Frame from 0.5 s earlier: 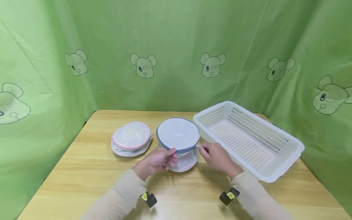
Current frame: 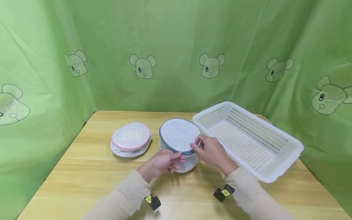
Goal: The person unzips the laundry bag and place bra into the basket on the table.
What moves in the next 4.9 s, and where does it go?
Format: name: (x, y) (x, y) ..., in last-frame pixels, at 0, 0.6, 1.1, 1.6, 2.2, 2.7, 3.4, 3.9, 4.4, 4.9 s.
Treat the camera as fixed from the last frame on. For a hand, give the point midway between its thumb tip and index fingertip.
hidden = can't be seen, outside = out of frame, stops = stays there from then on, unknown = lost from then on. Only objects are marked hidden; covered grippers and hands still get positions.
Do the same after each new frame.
white mesh laundry bag with blue-gray zipper: (179, 144) (181, 144) (182, 144) (180, 146) (178, 147) (175, 147) (172, 150) stops
left hand: (192, 156) (196, 158) (189, 154) (176, 146) (174, 145) (175, 152) (183, 163) (186, 165) (186, 165) (184, 162)
right hand: (202, 145) (185, 148) (188, 148) (192, 144) (197, 136) (205, 125) (208, 113) (209, 111) (209, 111) (205, 112)

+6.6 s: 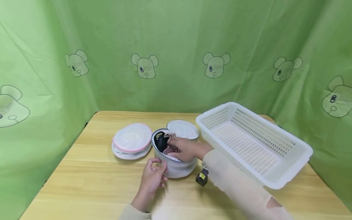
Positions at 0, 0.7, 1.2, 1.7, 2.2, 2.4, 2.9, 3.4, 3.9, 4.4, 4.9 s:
pink satin bra: (171, 147) (173, 157) (172, 156) (173, 158) (173, 158) (174, 158) (175, 157) (175, 154) (175, 152) (173, 151) (172, 148)
right hand: (177, 149) (179, 157) (181, 157) (184, 160) (183, 160) (185, 159) (188, 157) (187, 151) (187, 148) (186, 146) (186, 143)

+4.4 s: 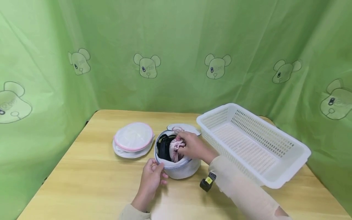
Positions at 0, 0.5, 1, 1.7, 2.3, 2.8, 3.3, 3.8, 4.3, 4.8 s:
pink satin bra: (177, 149) (176, 146) (176, 142) (176, 139) (177, 136) (176, 132) (180, 128) (183, 126) (189, 123) (198, 119)
right hand: (187, 145) (187, 142) (188, 138) (188, 136) (189, 134) (190, 130) (193, 126) (197, 124) (203, 123) (211, 120)

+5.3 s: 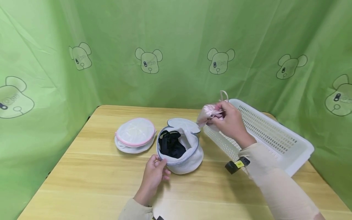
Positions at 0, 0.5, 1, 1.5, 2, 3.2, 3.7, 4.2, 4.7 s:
pink satin bra: (208, 114) (215, 114) (219, 113) (226, 113) (230, 113) (236, 120) (238, 121) (238, 136) (238, 136)
right hand: (222, 115) (228, 115) (232, 115) (238, 114) (241, 113) (247, 114) (250, 114) (249, 112) (242, 114)

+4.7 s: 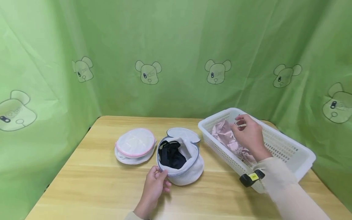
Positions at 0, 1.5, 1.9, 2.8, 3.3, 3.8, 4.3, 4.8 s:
white mesh laundry bag with blue-gray zipper: (180, 161) (181, 163) (181, 164) (180, 164) (180, 164) (180, 166) (180, 167) (181, 168)
right hand: (241, 122) (215, 132) (200, 138) (180, 153) (180, 157) (179, 158) (182, 159) (183, 162)

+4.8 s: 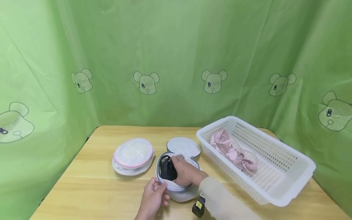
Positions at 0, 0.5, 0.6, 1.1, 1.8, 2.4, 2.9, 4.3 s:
right hand: (180, 171) (182, 170) (182, 170) (182, 172) (184, 172) (182, 176) (183, 174) (188, 165)

